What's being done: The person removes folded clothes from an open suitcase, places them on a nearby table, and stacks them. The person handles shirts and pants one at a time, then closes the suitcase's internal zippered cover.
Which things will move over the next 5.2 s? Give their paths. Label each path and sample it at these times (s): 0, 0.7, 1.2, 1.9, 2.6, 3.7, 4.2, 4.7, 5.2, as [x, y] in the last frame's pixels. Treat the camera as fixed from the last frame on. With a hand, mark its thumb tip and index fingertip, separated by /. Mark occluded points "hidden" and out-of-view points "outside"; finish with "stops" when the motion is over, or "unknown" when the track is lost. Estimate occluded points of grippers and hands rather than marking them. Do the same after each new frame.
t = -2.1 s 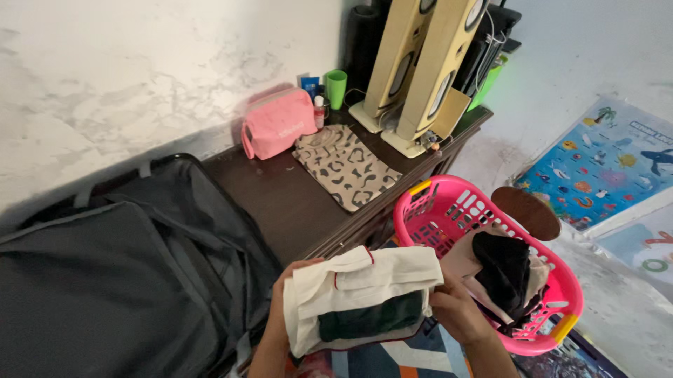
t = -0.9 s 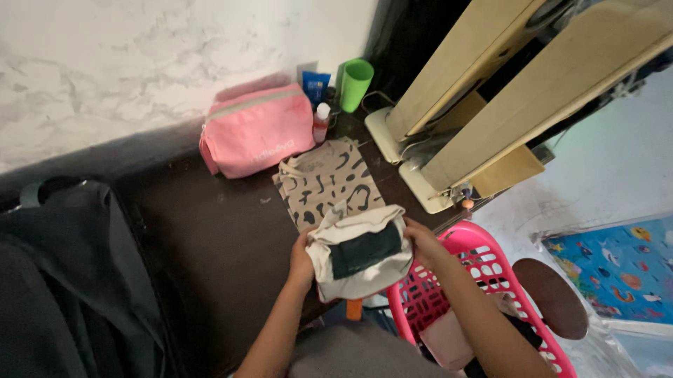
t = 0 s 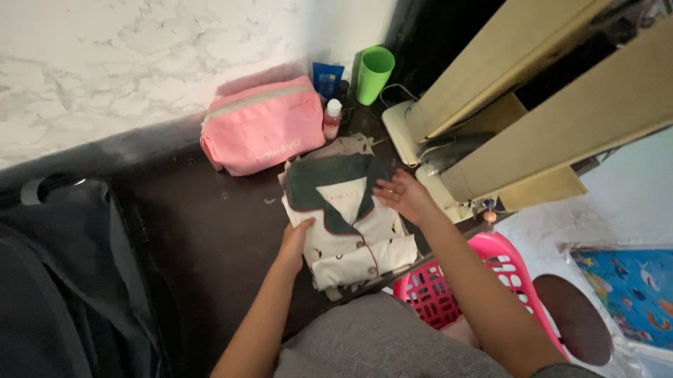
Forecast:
white pajama shirt with dark green collar: [345, 218] [354, 223] [341, 201] [344, 217] [345, 228] [333, 213] [314, 209] stops
left hand: [312, 218]/[313, 215] [336, 227]/[337, 226] [318, 227]/[310, 223] [347, 282]/[316, 251] [334, 281]/[316, 266] [345, 250]/[325, 223] outside/[193, 377] outside outside
right hand: [401, 175]/[395, 174] [386, 204]/[385, 200] [388, 213]/[403, 209] [418, 234]/[418, 214] [401, 264]/[417, 234] [350, 237]/[351, 210] [248, 274]/[240, 250] outside outside

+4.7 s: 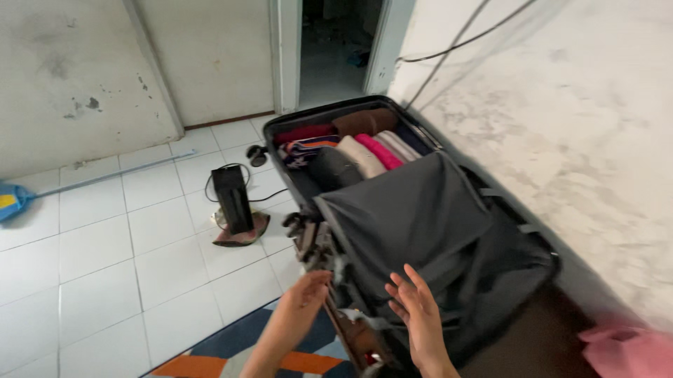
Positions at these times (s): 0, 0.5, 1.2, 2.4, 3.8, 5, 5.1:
dark gray buttoned top: [334, 170] [334, 170] [334, 170] [351, 157] [315, 270] outside outside
left hand: [325, 286]/[329, 276] [220, 218]/[226, 213] [278, 126]/[283, 125] [334, 124]/[336, 141] [350, 231]/[342, 255] outside outside
right hand: [406, 281]/[406, 268] [297, 211]/[306, 198] [326, 139]/[336, 134] [349, 152]/[363, 140] [309, 325]/[317, 312] outside outside

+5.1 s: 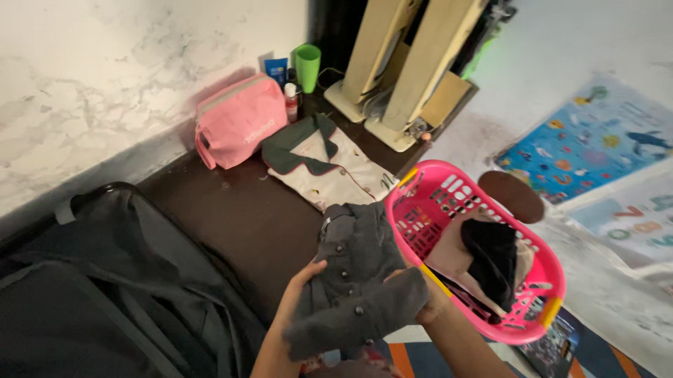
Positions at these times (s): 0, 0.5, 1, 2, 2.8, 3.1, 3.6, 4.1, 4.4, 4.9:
dark gray buttoned top: [355, 281] [360, 208] [338, 162] [330, 167] stops
left hand: [322, 266]/[337, 257] [340, 198]/[319, 182] [324, 159]/[290, 149] [335, 186]/[306, 181] [345, 159]/[323, 144] [327, 155]/[306, 144] [332, 158]/[304, 149] [259, 271]/[240, 274] outside outside
right hand: [396, 274]/[383, 275] [380, 186]/[366, 164] [359, 141]/[347, 127] [371, 155]/[368, 139] [346, 148]/[341, 129] [328, 150]/[325, 128] [328, 137]/[324, 125] [268, 249]/[250, 247] outside outside

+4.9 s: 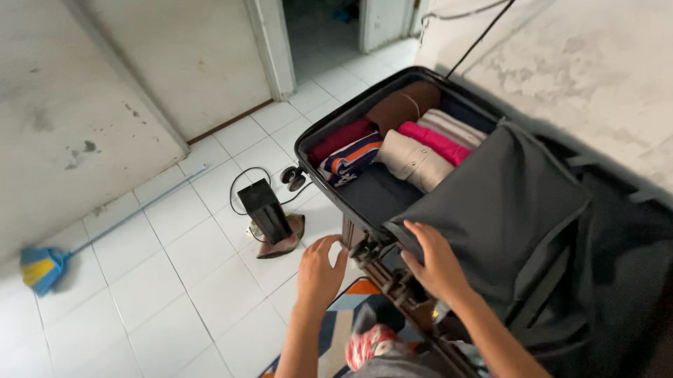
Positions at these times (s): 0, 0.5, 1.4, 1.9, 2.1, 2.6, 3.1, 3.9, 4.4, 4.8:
cream buttoned top: [414, 161] [414, 161] [398, 153] [399, 150] [399, 147] [408, 205] [481, 332] outside outside outside
left hand: [344, 252]/[337, 236] [350, 163]/[349, 151] [384, 157]/[383, 130] [385, 153]/[394, 131] [387, 149]/[410, 123] [413, 171]/[434, 184] [501, 290]/[515, 294] outside outside outside
right hand: [402, 253]/[406, 221] [389, 168]/[398, 147] [413, 164]/[426, 149] [407, 153]/[429, 138] [402, 152]/[429, 141] [442, 194]/[490, 204] outside outside outside outside

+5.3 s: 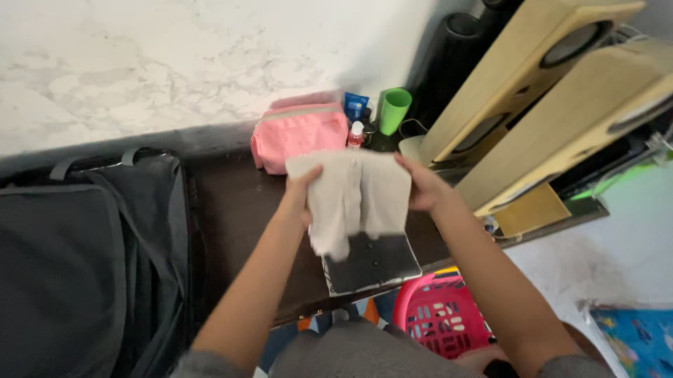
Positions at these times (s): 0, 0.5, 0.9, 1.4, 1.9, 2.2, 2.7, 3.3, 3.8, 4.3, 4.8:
cream buttoned top: [350, 197] [350, 180] [363, 225] [361, 233] [359, 217] [355, 218] [352, 217] [354, 224] [356, 220] [360, 204] [358, 208]
left hand: [323, 166]/[326, 159] [322, 198]/[315, 170] [342, 249]/[339, 235] [333, 236]/[324, 244] [324, 217]/[317, 217] [328, 226]/[315, 235] [344, 256]/[327, 256] [336, 257]/[318, 256] [325, 238]/[326, 238] [335, 226]/[319, 201] [339, 242]/[323, 231]
right hand: [395, 153]/[375, 165] [389, 167]/[384, 156] [406, 244]/[396, 230] [388, 221]/[399, 222] [388, 200]/[396, 191] [386, 207]/[398, 198] [388, 240]/[406, 243] [394, 246]/[410, 244] [393, 219]/[389, 227] [398, 208]/[391, 192] [396, 218]/[399, 197]

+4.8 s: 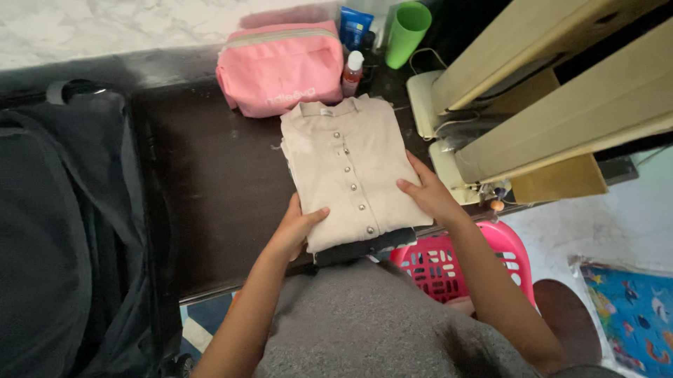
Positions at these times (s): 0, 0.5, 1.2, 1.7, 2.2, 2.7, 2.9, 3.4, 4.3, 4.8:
left hand: [326, 211]/[310, 192] [331, 223]/[300, 197] [352, 198]/[335, 173] [149, 279]/[123, 265] outside outside outside outside outside outside
right hand: [397, 184]/[404, 156] [394, 204]/[410, 163] [360, 195]/[360, 171] [207, 222]/[193, 204] outside outside outside outside outside outside

